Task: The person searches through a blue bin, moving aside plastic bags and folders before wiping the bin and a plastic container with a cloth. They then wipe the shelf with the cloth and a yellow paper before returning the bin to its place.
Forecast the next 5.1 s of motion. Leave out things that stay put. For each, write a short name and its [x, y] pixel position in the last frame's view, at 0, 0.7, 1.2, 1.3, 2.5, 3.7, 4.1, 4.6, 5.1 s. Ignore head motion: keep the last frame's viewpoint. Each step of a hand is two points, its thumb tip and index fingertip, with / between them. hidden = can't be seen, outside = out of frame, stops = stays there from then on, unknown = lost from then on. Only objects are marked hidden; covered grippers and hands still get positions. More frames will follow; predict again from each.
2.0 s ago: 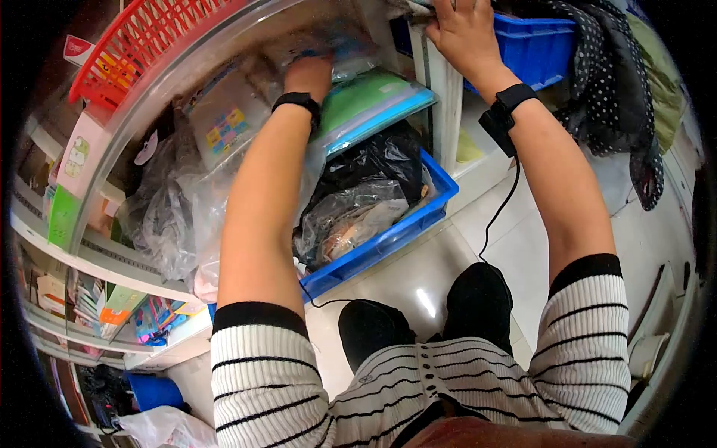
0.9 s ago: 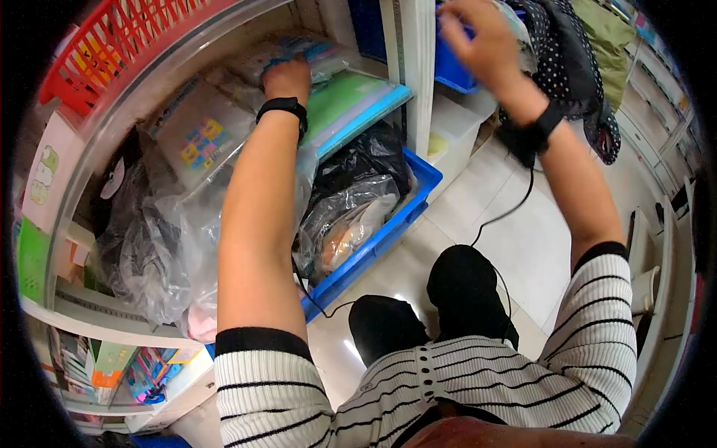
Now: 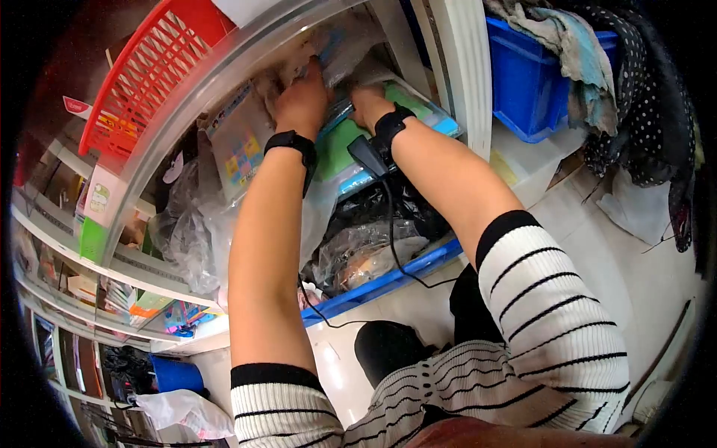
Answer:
stack of blue-printed plastic packets: [327, 52] [334, 64] [337, 74] [336, 76] [328, 76] [352, 75] [332, 81] [348, 86] [348, 86]
clear packet with colorful squares: [241, 143] [241, 143] [241, 143] [241, 143] [241, 143] [241, 143] [245, 143] [247, 143] [247, 99]
left hand: [326, 88]/[310, 58] [332, 106]/[328, 71] [322, 74]/[298, 78] [317, 83]/[302, 99] [291, 91]/[285, 96] [315, 83]/[290, 83] [236, 160]/[238, 162] [242, 157]/[241, 151] [218, 116]/[214, 94]
right hand: [348, 113]/[348, 103] [382, 104]/[384, 96] [385, 52]/[393, 48] [378, 53]/[385, 49] [350, 66]/[368, 60] [383, 54]/[384, 45] [370, 64]/[387, 46] [367, 105]/[383, 87] [362, 112]/[372, 95]

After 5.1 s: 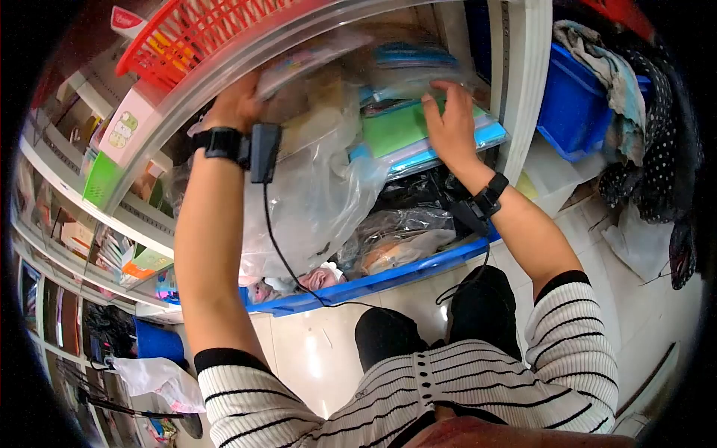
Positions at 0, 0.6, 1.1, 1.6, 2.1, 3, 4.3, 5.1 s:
stack of blue-printed plastic packets: [410, 63] [410, 63] [410, 63] [410, 63] [424, 40] [411, 42] [431, 66] [398, 82]
clear packet with colorful squares: [308, 62] [408, 49] [411, 48] [410, 45] [415, 20] [410, 24] [420, 45] [396, 58]
left hand: [278, 70]/[275, 48] [422, 57]/[430, 37] [404, 69]/[407, 45] [389, 65]/[400, 41] [386, 25]/[396, 5] [382, 39]/[381, 24] [411, 63]/[415, 45] [407, 84]/[381, 48]
right hand: [426, 99]/[437, 85] [427, 103]/[438, 84] [431, 110]/[438, 94] [434, 109]/[443, 87] [422, 101]/[424, 67] [447, 49]/[443, 45] [411, 82]/[411, 76] [408, 72]/[402, 67]

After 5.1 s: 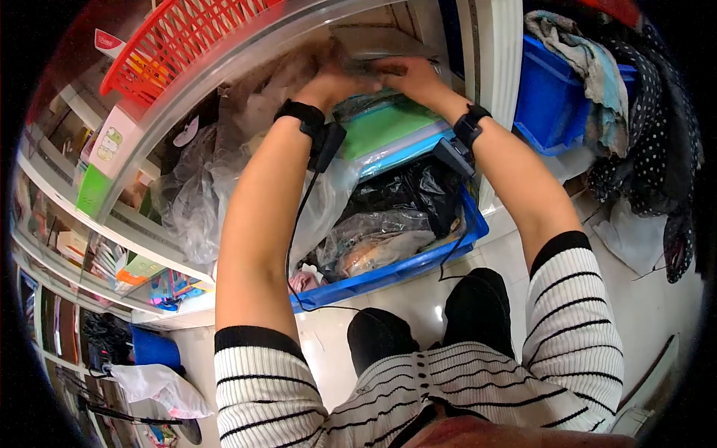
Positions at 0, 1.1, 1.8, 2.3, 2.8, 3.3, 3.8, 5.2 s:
blue-gray cleaning cloth: [594, 72] [594, 72] [581, 55] [417, 81] [366, 130] [361, 141] [367, 124] [344, 130]
stack of blue-printed plastic packets: [372, 85] [387, 80] [396, 76] [396, 76] [396, 76] [396, 76] [396, 76] hidden
clear packet with colorful squares: [370, 62] [383, 55] [391, 52] [391, 52] [391, 52] [391, 52] [391, 52] hidden
large clear plastic bag with yellowish contents: [280, 134] [280, 134] [280, 134] [280, 134] [280, 134] [280, 134] [286, 181] [274, 125]
left hand: [378, 86]/[354, 52] [371, 64]/[354, 45] [385, 78]/[361, 52] [358, 189]/[355, 159] [351, 187]/[351, 160] [369, 218]/[368, 186] [233, 224]/[223, 210] [202, 134]/[168, 140]
right hand: [379, 74]/[374, 70] [405, 53]/[415, 54] [574, 30]/[573, 18] [446, 90]/[440, 69] [361, 129]/[365, 116] [354, 138]/[364, 119] [363, 120]/[370, 103] [291, 94]/[288, 63]

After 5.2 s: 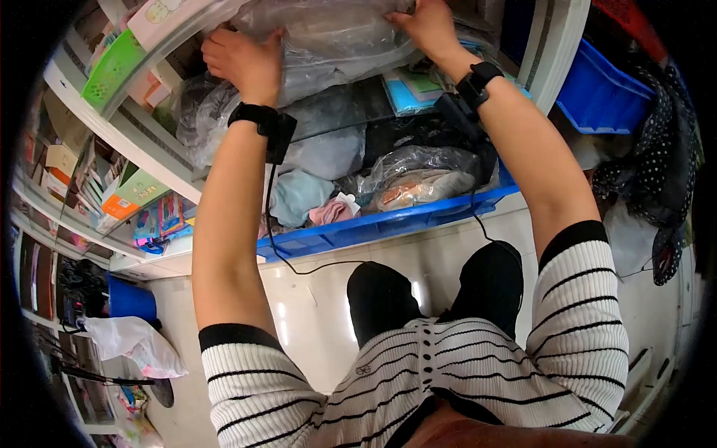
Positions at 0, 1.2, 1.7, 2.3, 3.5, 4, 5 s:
blue-gray cleaning cloth: [448, 54] [334, 89] [337, 89] [339, 89] [337, 86] [360, 113] [433, 24]
large clear plastic bag with yellowish contents: [336, 47] [377, 37] [375, 29] [374, 31] [366, 23] [378, 40] [359, 48]
left hand: [272, 29]/[230, 25] [329, 36]/outside [327, 36]/outside [313, 38]/outside [317, 34]/outside [332, 66]/[365, 24] [351, 94]/[353, 54]
right hand: [392, 13]/outside [346, 112]/[338, 99] [349, 79]/[352, 78] [352, 112]/[348, 107] [346, 122]/[341, 115] [366, 147]/[340, 130] [458, 19]/outside

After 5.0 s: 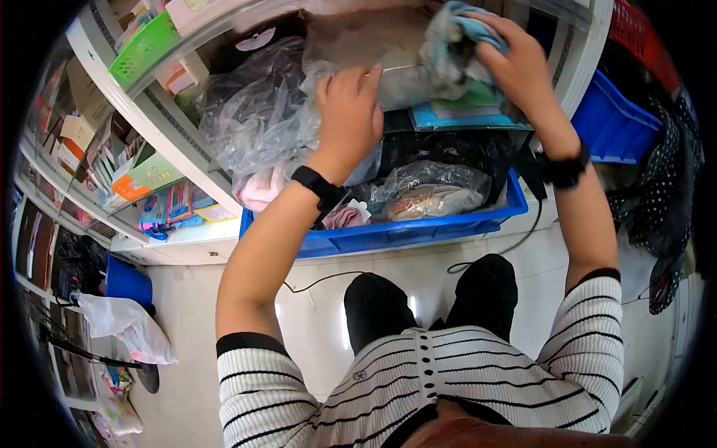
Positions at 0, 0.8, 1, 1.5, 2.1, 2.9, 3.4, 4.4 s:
blue-gray cleaning cloth: [459, 47] [409, 42] [372, 15] [347, 48] [381, 24] [360, 61] [372, 49] [225, 152]
large clear plastic bag with yellowish contents: [387, 62] [379, 59] [381, 53] [392, 63] [383, 51] [390, 74] [364, 74] [364, 74]
crumpled plastic bag with dark contents: [255, 112] [255, 112] [255, 112] [255, 112] [255, 112] [255, 112] [255, 112] [283, 81]
left hand: [376, 106]/[382, 68] [384, 81]/[381, 71] [379, 80]/[380, 72] [374, 82]/[380, 69] [374, 81]/[379, 74] [370, 81]/[376, 72] [322, 117]/[317, 73] [233, 91]/[233, 86]
right hand: [483, 44]/[469, 17] [403, 31]/[386, 29] [394, 9]/[382, 1] [340, 57]/[313, 59] [381, 9]/outside [367, 55]/[340, 65] [433, 55]/[395, 43] [217, 166]/[212, 156]

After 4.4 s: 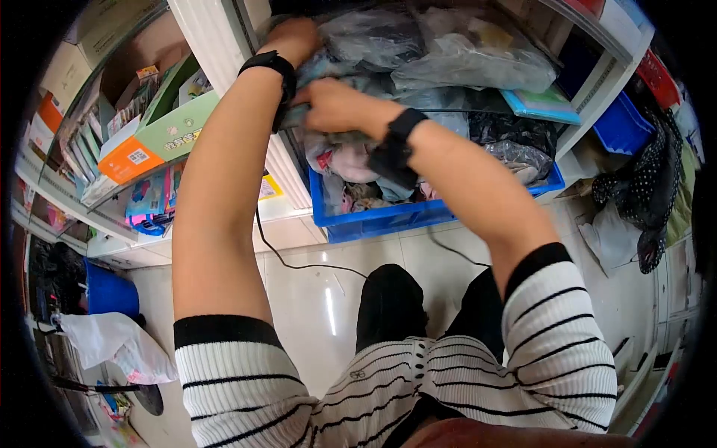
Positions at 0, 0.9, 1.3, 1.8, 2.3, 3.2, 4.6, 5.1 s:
blue-gray cleaning cloth: [319, 103] [354, 88] [448, 81] [366, 75] [305, 78] [337, 111] [499, 147] [492, 203]
crumpled plastic bag with dark contents: [364, 39] [366, 42] [364, 40] [361, 25] [362, 22] [368, 46] [367, 57] [362, 81]
left hand: [315, 36]/[309, 31] [319, 73]/[314, 35] [306, 43]/[306, 40] [296, 10]/[292, 4] [305, 9]/outside [314, 77]/[316, 47] [310, 92]/[325, 50] [337, 105]/[345, 56]
right hand: [310, 118]/[292, 108] [359, 116]/[349, 104] [448, 117]/[433, 99] [340, 80]/[343, 81] [292, 103]/[281, 105] [334, 147]/[315, 129] [509, 154]/[507, 127] [493, 217]/[489, 197]

